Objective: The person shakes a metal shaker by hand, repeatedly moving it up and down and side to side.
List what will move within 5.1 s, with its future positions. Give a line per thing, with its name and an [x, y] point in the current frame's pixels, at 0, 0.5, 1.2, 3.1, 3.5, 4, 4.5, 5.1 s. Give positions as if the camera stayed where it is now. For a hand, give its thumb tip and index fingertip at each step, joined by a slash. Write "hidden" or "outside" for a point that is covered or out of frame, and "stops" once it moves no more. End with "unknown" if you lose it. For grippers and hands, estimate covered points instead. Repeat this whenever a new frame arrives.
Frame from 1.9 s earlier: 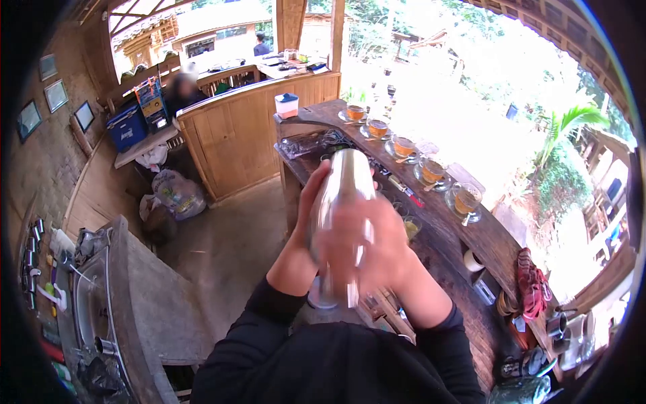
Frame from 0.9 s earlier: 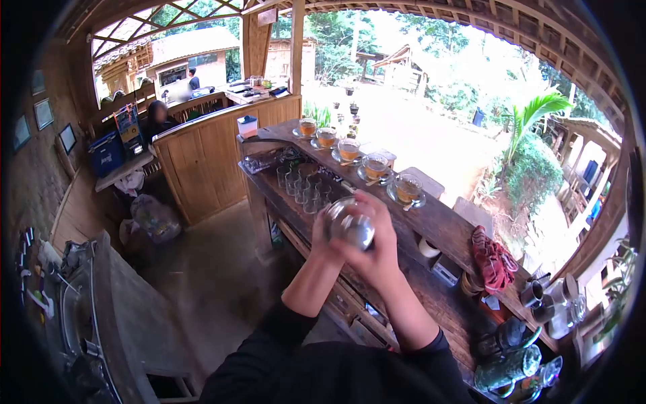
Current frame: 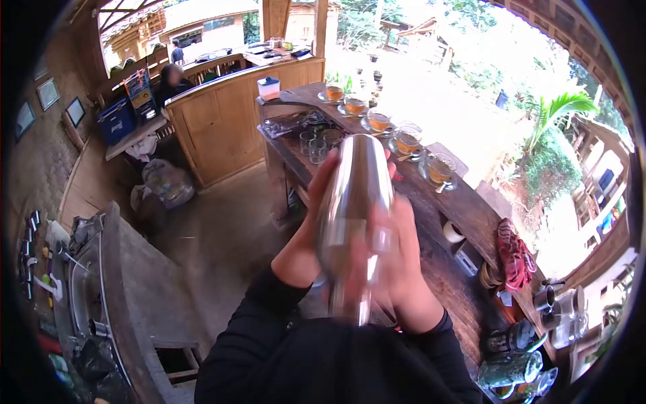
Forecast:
stainless steel cocktail shaker: [356, 222] [306, 177] [291, 182] [395, 261] [357, 190] [320, 192] [290, 174] [315, 156]
left hand: [325, 148]/[378, 151] [283, 143]/[326, 134] [290, 125]/[337, 124] [357, 175]/[434, 180] [338, 152]/[382, 157] [311, 143]/[366, 152] [295, 111]/[341, 128] [304, 132]/[336, 129]
right hand: [345, 247]/[342, 243] [284, 211]/[285, 189] [264, 234]/[267, 229] [361, 370]/[376, 349] [335, 246]/[334, 224] [277, 245]/[277, 204] [263, 243]/[255, 217] [299, 180]/[306, 152]

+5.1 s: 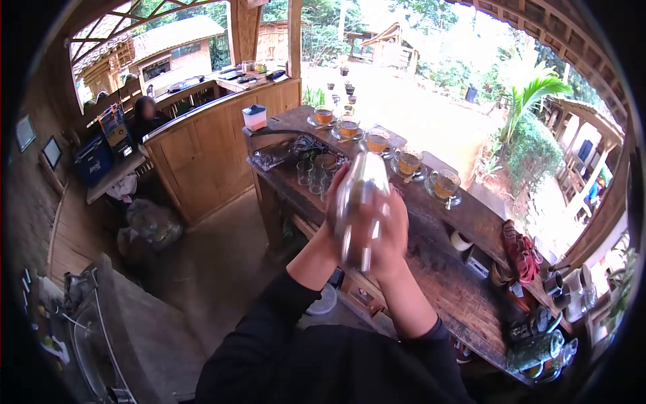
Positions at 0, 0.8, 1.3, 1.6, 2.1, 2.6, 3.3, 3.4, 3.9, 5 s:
stainless steel cocktail shaker: [361, 207] [450, 291] [496, 303] [505, 289] [501, 308] [455, 281] [377, 193] [386, 196] [404, 202] [430, 245]
left hand: [338, 179]/[378, 175] [412, 224]/[467, 210] [466, 247]/[513, 248] [470, 241]/[504, 244] [471, 245]/[503, 244] [410, 209]/[471, 207] [372, 171]/[400, 173] [372, 167]/[405, 170] [367, 164]/[406, 165] [398, 192]/[442, 198]
right hand: [347, 235]/[358, 208] [427, 310]/[444, 301] [487, 327]/[506, 305] [502, 334]/[523, 315] [498, 356]/[513, 333] [429, 334]/[468, 285] [367, 221]/[374, 199] [372, 228]/[375, 208] [390, 246]/[396, 226] [423, 286]/[429, 254]

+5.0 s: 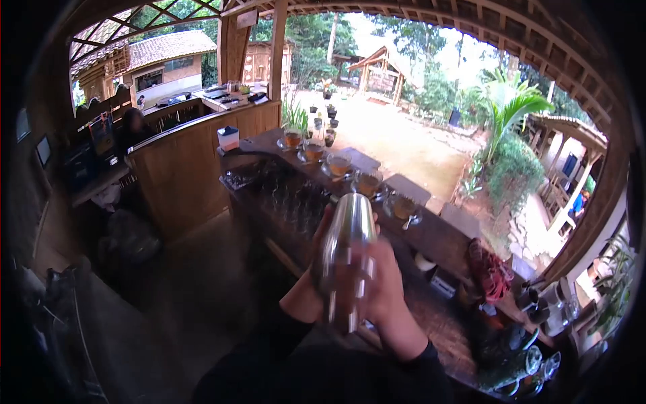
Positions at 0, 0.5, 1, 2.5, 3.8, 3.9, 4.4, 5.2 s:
stainless steel cocktail shaker: [349, 258] [341, 234] [330, 221] [307, 232] [315, 208] [314, 218] [302, 215] [355, 209]
left hand: [326, 208]/[371, 214] [328, 224]/[353, 216] [321, 214]/[340, 212] [285, 181]/[333, 191] [292, 202]/[316, 199] [296, 198]/[316, 197] [301, 185]/[333, 183] [334, 185]/[360, 185]
right hand: [334, 295]/[336, 264] [333, 253]/[344, 228] [315, 234]/[328, 206] [280, 285]/[285, 260] [299, 228]/[311, 205] [298, 244]/[314, 215] [286, 236]/[284, 211] [346, 235]/[351, 195]

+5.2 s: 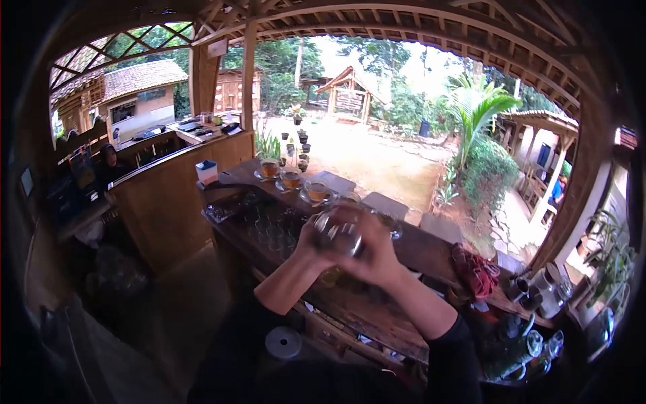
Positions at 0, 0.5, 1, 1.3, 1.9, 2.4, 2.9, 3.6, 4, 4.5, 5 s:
stainless steel cocktail shaker: [340, 232] [484, 248] [574, 289] [577, 291] [477, 253] [372, 259] [292, 267] [258, 270] [263, 298] [264, 285] [288, 263]
left hand: [317, 212]/[341, 210] [454, 228]/[470, 236] [570, 286]/[577, 279] [585, 236]/[598, 253] [460, 215]/[480, 222] [371, 233]/[382, 229] [272, 214]/[318, 226] [241, 230]/[273, 229] [223, 249]/[274, 239] [235, 260]/[261, 239] [269, 238]/[309, 234]
right hand: [335, 257]/[336, 221] [487, 268]/[505, 238] [570, 303]/[592, 277] [573, 303]/[590, 276] [478, 271]/[492, 245] [359, 299]/[356, 271] [276, 306]/[270, 289] [248, 301]/[240, 273] [263, 345]/[259, 350] [259, 310]/[254, 300] [280, 288]/[285, 257]

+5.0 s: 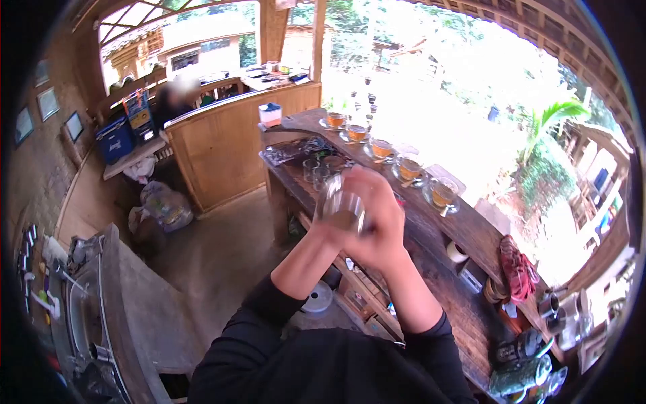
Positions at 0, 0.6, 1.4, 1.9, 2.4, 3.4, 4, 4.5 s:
stainless steel cocktail shaker: [343, 205] [523, 274] hidden hidden [582, 309] [322, 234] [292, 233] [303, 224]
left hand: [327, 178]/[370, 181] [494, 195]/[524, 213] unknown
right hand: [330, 228]/[343, 193] [525, 309]/[549, 300] unknown

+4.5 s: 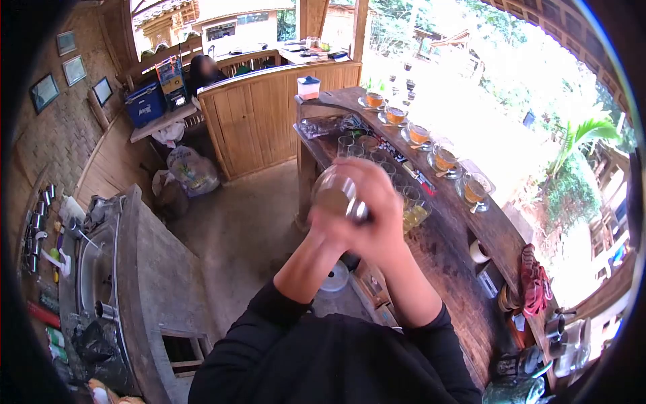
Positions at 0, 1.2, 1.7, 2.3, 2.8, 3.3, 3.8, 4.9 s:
stainless steel cocktail shaker: [340, 197] [355, 219] [336, 171] [363, 200] [389, 241] [462, 303] [557, 338] hidden
left hand: [319, 198]/[334, 180] [338, 157]/[398, 164] [338, 136]/[381, 152] [354, 155]/[387, 156] [374, 160]/[431, 175] [435, 198]/[495, 207] [576, 230]/[592, 257] unknown
right hand: [326, 238]/[332, 198] [321, 274]/[319, 272] [312, 208]/[316, 180] [335, 221]/[341, 200] [356, 320]/[362, 297] [432, 388]/[427, 396] [505, 381]/[531, 402] unknown

